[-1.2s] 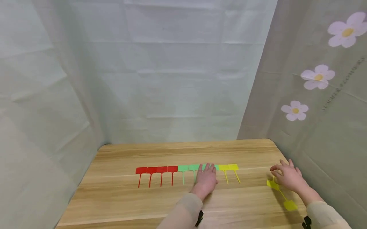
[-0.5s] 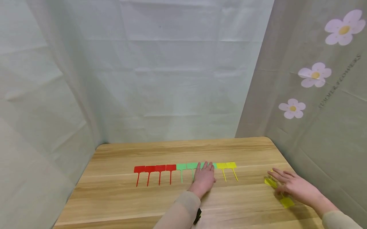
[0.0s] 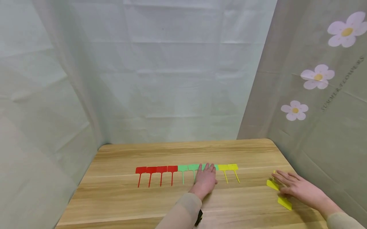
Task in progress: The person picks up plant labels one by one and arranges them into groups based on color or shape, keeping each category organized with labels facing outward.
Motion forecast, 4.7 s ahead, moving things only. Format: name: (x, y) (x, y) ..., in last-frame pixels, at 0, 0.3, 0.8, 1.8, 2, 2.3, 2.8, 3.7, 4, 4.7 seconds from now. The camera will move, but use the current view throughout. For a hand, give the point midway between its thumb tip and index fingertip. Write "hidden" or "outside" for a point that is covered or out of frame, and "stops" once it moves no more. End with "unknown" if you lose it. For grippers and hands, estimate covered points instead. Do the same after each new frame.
yellow T-shaped plant label: (285, 202) (285, 202) (282, 198) (246, 164) (245, 165) (246, 166) (243, 167) stops
right hand: (275, 196) (276, 195) (277, 195) (244, 172) (243, 173) (244, 173) (242, 174) (242, 174) (245, 170) (269, 175)

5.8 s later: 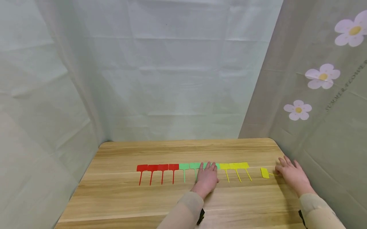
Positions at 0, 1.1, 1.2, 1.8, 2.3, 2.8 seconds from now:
yellow T-shaped plant label: (265, 173) (254, 165) stops
right hand: (276, 175) (258, 179) stops

